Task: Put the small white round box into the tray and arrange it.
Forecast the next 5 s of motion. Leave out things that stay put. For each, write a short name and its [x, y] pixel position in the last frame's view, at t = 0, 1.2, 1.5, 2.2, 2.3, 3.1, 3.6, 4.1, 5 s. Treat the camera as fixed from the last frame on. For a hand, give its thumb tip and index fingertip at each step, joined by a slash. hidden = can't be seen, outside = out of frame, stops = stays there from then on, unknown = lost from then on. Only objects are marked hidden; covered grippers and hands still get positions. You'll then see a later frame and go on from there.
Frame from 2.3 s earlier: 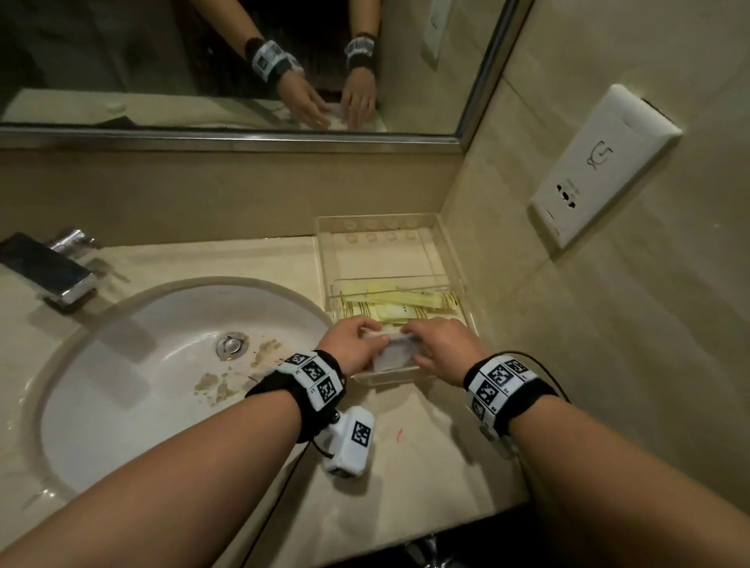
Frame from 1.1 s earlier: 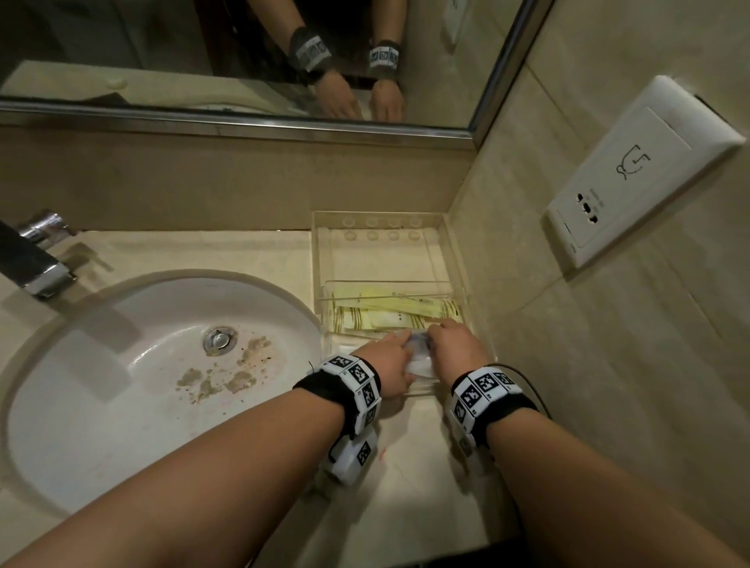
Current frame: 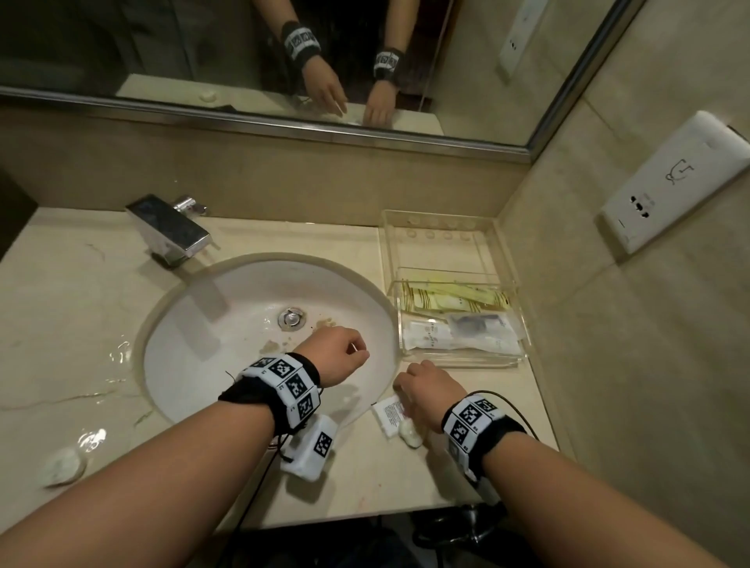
small white labelled packet: [389, 415] [430, 329] [430, 333] [428, 327] [428, 328] [425, 325] stops
small white round box: [410, 433] [410, 433] [410, 433] [410, 433] [410, 433] [410, 433] [410, 433] [410, 429] [356, 393]
left hand: [367, 349]/[364, 352] [432, 323]/[427, 298] [432, 333]/[424, 337] [423, 322]/[430, 315] [425, 324]/[428, 323] [427, 332]/[430, 331] [419, 319]/[425, 313] [396, 336]/[402, 329] [316, 346]/[323, 338]
right hand: [408, 401]/[397, 380] [444, 320]/[437, 310] [435, 320]/[429, 306] [436, 327]/[439, 326] [434, 326]/[441, 332] [434, 331]/[436, 322] [433, 342]/[434, 344] [413, 447]/[400, 406] [346, 412]/[348, 380]

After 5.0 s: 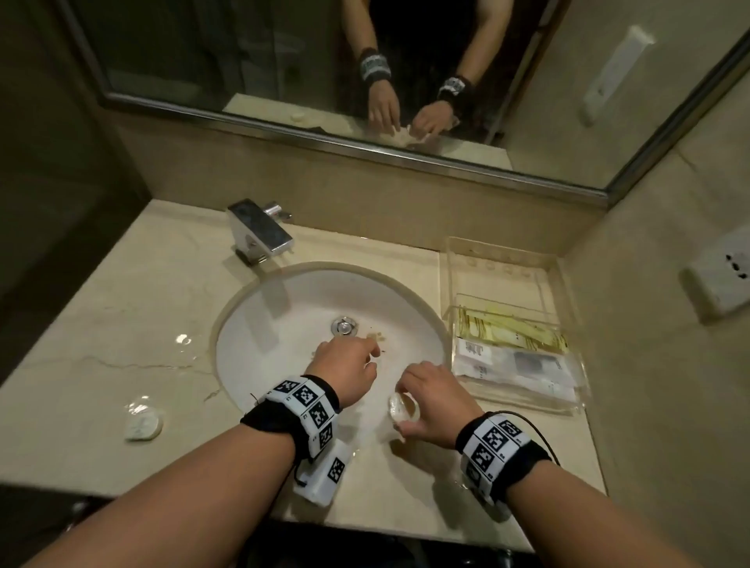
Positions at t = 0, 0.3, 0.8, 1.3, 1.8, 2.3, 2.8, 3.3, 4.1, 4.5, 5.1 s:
small white round box: [402, 409] [314, 400] [230, 411] [222, 410] [233, 406] [361, 396] [544, 372] [546, 349] stops
small white round box: [143, 424] [143, 424] [144, 422] [144, 419] [162, 399] [320, 370] [468, 371] [468, 367] [516, 361] [558, 374] [564, 377]
left hand: [373, 356]/[378, 349] [245, 365]/[244, 354] [146, 412]/[124, 394] [150, 424]/[127, 414] [165, 406]/[150, 394] [329, 378]/[318, 357] [483, 382]/[470, 357] [484, 373]/[469, 351] [526, 369]/[517, 340] [553, 374]/[554, 369] [563, 384]/[564, 382]
right hand: [393, 424]/[398, 394] [305, 419]/[311, 389] [221, 429]/[229, 400] [214, 430]/[221, 400] [226, 426]/[236, 395] [351, 412]/[365, 385] [534, 378]/[543, 367] [537, 354]/[552, 348] [564, 372]/[573, 366] [577, 405]/[584, 400] [579, 415]/[584, 409]

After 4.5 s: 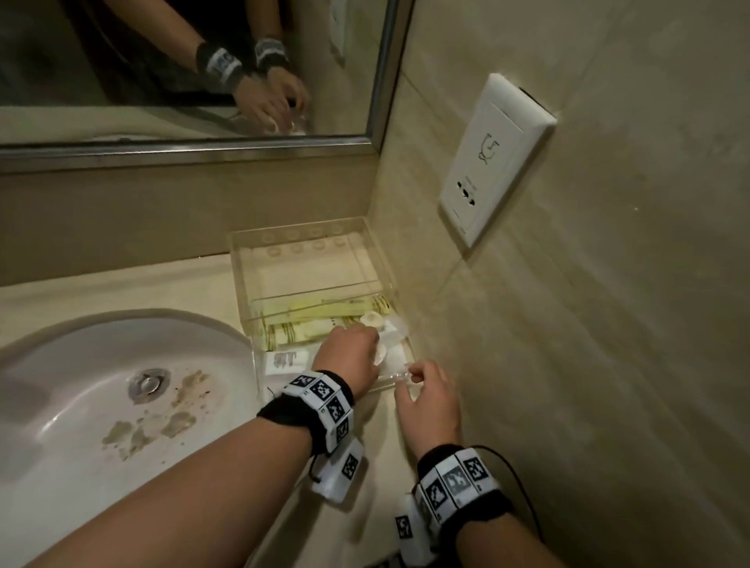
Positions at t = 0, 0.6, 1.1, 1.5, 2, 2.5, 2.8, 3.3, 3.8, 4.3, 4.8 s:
left hand: [373, 356]/[374, 349] [393, 356]/[395, 352] [372, 344]/[371, 332] [294, 362]/[285, 343] [307, 396]/[296, 385] [310, 394]/[311, 370] [320, 386]/[313, 344] [315, 363]/[307, 337] [312, 365]/[310, 324] [313, 362]/[309, 332] [314, 363]/[304, 326]
right hand: [400, 381]/[405, 372] [405, 390]/[409, 381] [381, 376]/[384, 368] [338, 362]/[340, 345] [311, 391]/[323, 386] [326, 374]/[333, 349] [327, 349]/[335, 332] [317, 345]/[326, 316] [314, 348]/[317, 328] [314, 360]/[314, 347] [318, 343]/[326, 312]

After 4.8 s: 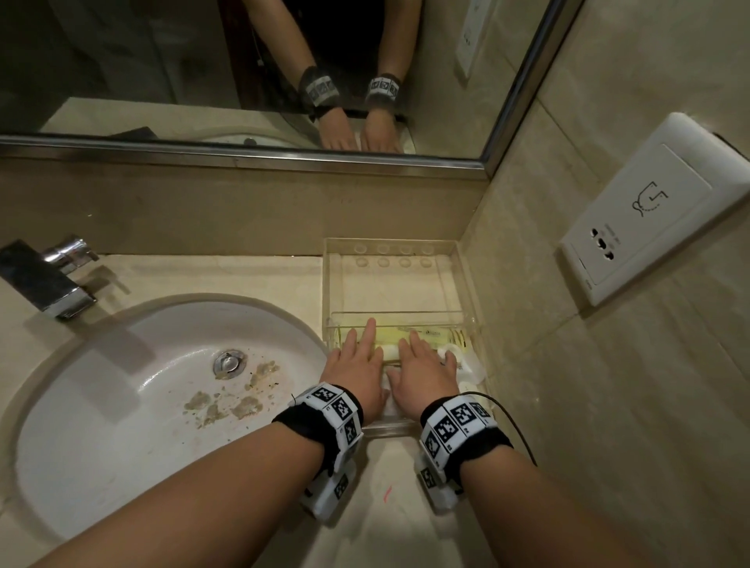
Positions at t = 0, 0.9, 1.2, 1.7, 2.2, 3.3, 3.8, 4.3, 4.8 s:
clear plastic drawer tray: [402, 372] [402, 372] [402, 372] [402, 372] [406, 374] [398, 348] [401, 345] [397, 312] [395, 292]
left hand: [383, 384]/[378, 343] [390, 416]/[382, 396] [388, 426]/[384, 396] [396, 428]/[394, 402] [368, 425]/[393, 348] [356, 407]/[365, 314] [353, 399]/[361, 313] [339, 347]/[359, 321] [331, 363]/[353, 336]
right hand: [390, 364]/[402, 333] [403, 409]/[397, 398] [403, 409]/[397, 387] [422, 422]/[414, 399] [422, 425]/[419, 366] [405, 411]/[411, 316] [401, 406]/[410, 316] [396, 357]/[412, 313] [399, 341]/[414, 321]

